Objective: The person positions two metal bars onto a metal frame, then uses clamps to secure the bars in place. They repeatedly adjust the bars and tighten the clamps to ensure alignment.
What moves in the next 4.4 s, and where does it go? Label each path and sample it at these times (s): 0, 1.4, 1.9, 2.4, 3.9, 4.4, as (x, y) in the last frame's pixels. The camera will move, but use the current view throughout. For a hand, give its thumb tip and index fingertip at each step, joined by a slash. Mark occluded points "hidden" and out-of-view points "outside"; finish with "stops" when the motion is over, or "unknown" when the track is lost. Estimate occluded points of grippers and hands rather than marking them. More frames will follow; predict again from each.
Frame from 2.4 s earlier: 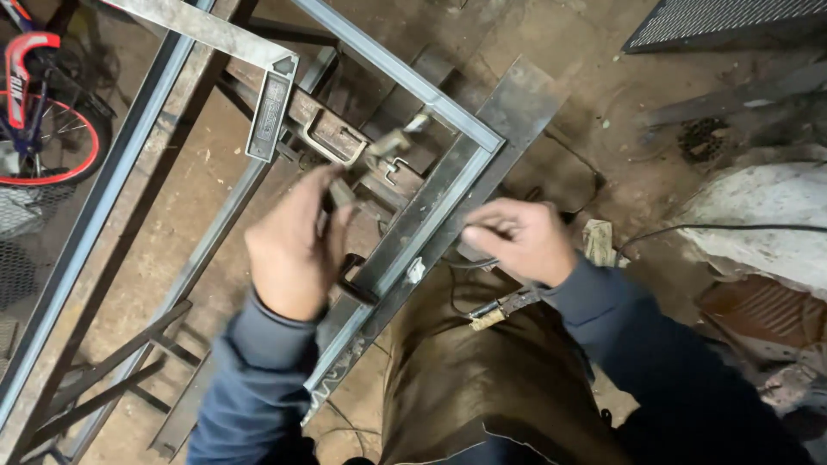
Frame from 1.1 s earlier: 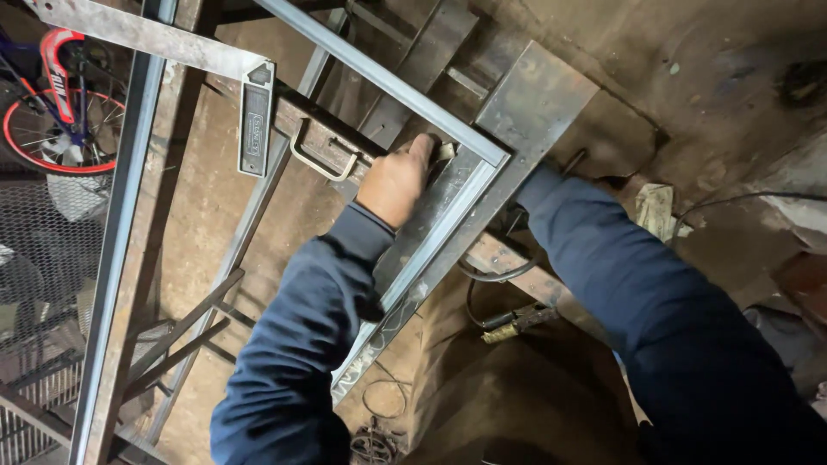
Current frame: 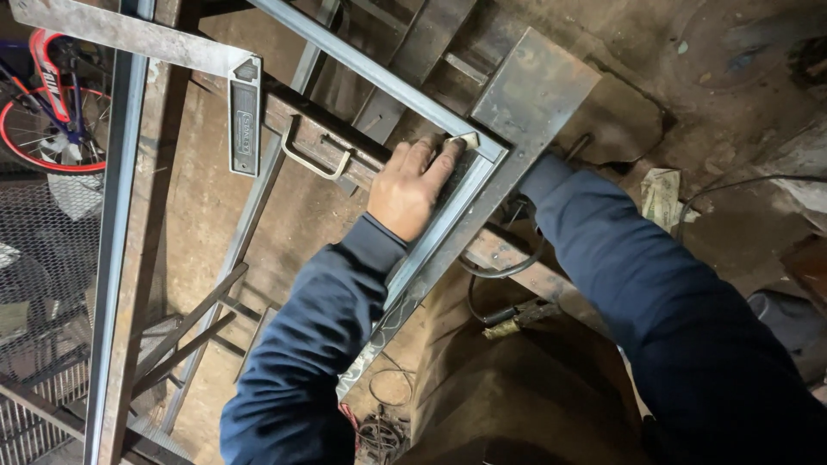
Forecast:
left hand: (433, 169)/(457, 138) (459, 180)/(473, 140) (461, 178)/(470, 139) (463, 180)/(471, 144) (460, 181)/(470, 146) (455, 175)/(466, 138)
right hand: (486, 175)/(486, 161) (516, 162)/(514, 146) (520, 148)/(518, 132) (516, 158)/(514, 147) (661, 53)/(658, 47) (522, 134)/(523, 111)

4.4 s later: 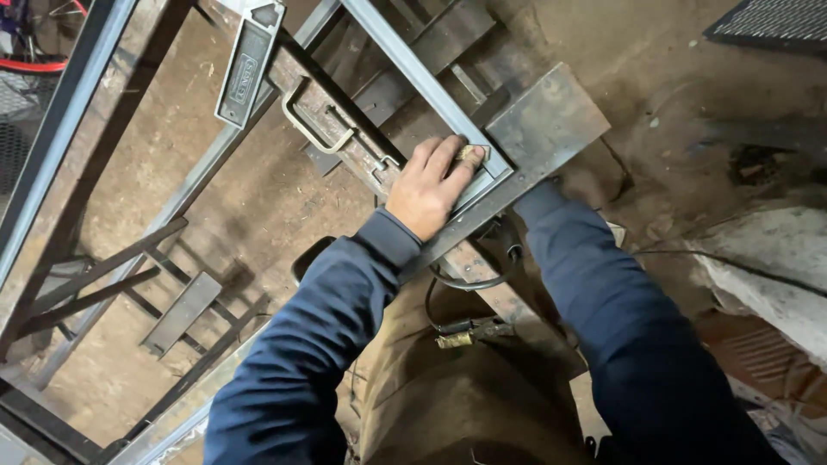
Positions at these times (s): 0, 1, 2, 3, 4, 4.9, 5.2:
metal try square: (253, 36) (253, 36) (253, 36) (225, 77) (434, 195) (485, 181) (483, 179)
left hand: (458, 180)/(479, 146) (456, 178)/(477, 147) (455, 183)/(474, 150) (239, 72)/(215, 89) (443, 238)/(401, 240) (459, 224)/(420, 225) (464, 220)/(424, 220)
right hand: (513, 159)/(518, 137) (531, 203)/(538, 180) (546, 171)/(560, 142) (526, 200)/(533, 179) (540, 189)/(533, 179) (566, 233)/(565, 226) (564, 232)/(562, 224)

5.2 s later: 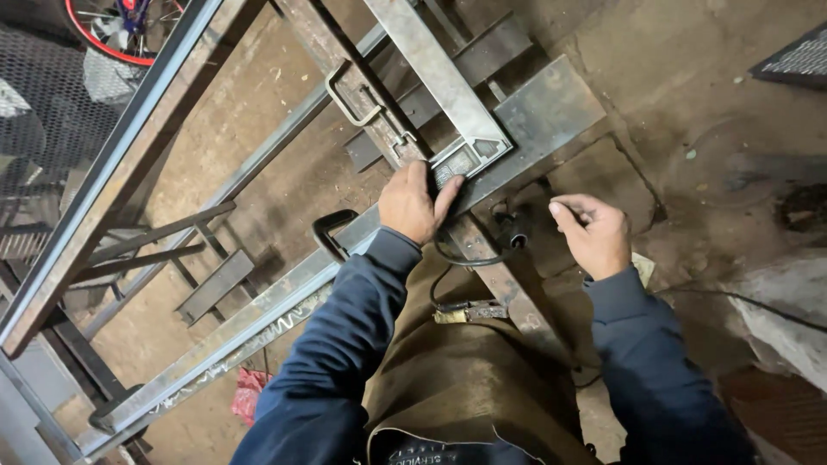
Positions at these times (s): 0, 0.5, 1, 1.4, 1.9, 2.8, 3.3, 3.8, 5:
metal try square: (465, 119) (465, 116) (467, 117) (463, 116) (362, 50) (391, 33) (454, 119) (459, 119) (301, 140)
left hand: (459, 178)/(425, 178) (461, 179)/(427, 178) (462, 180)/(428, 178) (460, 179)/(425, 177) (373, 114)/(338, 91) (388, 106)/(363, 83) (440, 185)/(425, 158) (449, 187)/(434, 159) (318, 206)/(290, 176)
right hand: (555, 207)/(555, 202) (556, 207)/(557, 200) (553, 207)/(552, 201) (550, 180)/(555, 169) (489, 146)/(499, 122) (489, 147)/(500, 123) (509, 159)/(515, 139) (510, 156)/(515, 139) (370, 154)/(380, 104)

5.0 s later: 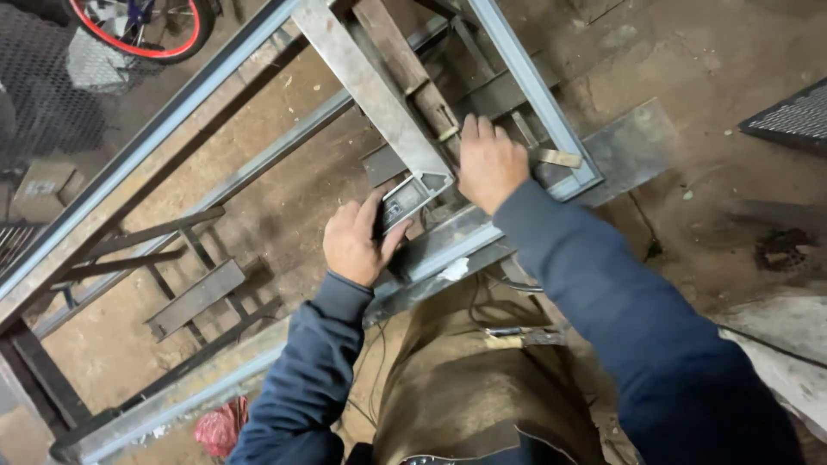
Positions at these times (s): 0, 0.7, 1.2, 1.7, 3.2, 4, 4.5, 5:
brass-colored C-clamp: (433, 112) (420, 113) (731, 153) (580, 250) (357, 232) (361, 214) (344, 194) (357, 61)
metal try square: (411, 152) (380, 147) (458, 112) (465, 105) stops
left hand: (409, 222)/(383, 188) (369, 215)/(354, 184) (446, 183)/(428, 148) (459, 168)/(437, 139) (382, 254)/(382, 257) (383, 238)/(386, 242) (363, 219)/(378, 216) (373, 83)/(364, 82)
right hand: (454, 172)/(474, 124) (457, 131)/(461, 128) (724, 198)/(752, 175) (609, 281)/(611, 265) (449, 229)/(462, 178) (457, 226)/(475, 185) (457, 229)/(472, 187) (470, 219)/(479, 183)

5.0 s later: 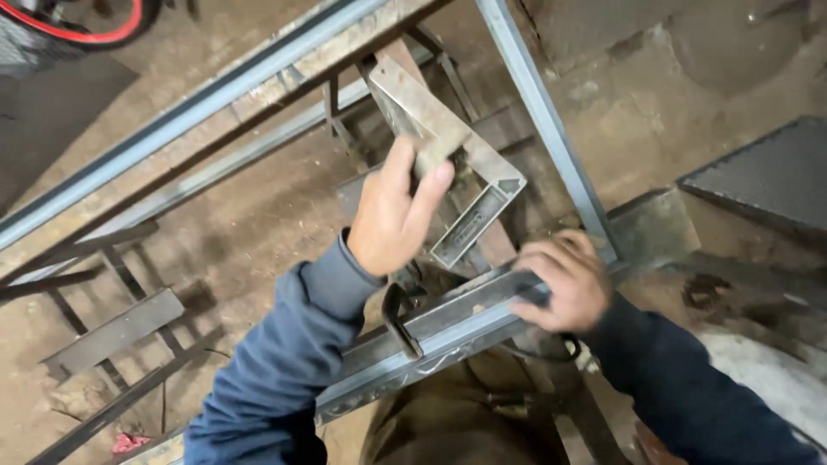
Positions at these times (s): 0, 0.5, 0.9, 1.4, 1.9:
brass-colored C-clamp: (437, 150) (454, 36) (448, 9) outside outside
left hand: (443, 169)/(425, 161) (465, 45)/(447, 43) (465, 16)/(451, 20) (471, 10)/outside (463, 2)/outside
right hand: (514, 304)/(525, 267) (544, 55)/(542, 44) (468, 54)/(470, 27) (462, 34)/(470, 37) (453, 28)/(458, 18)

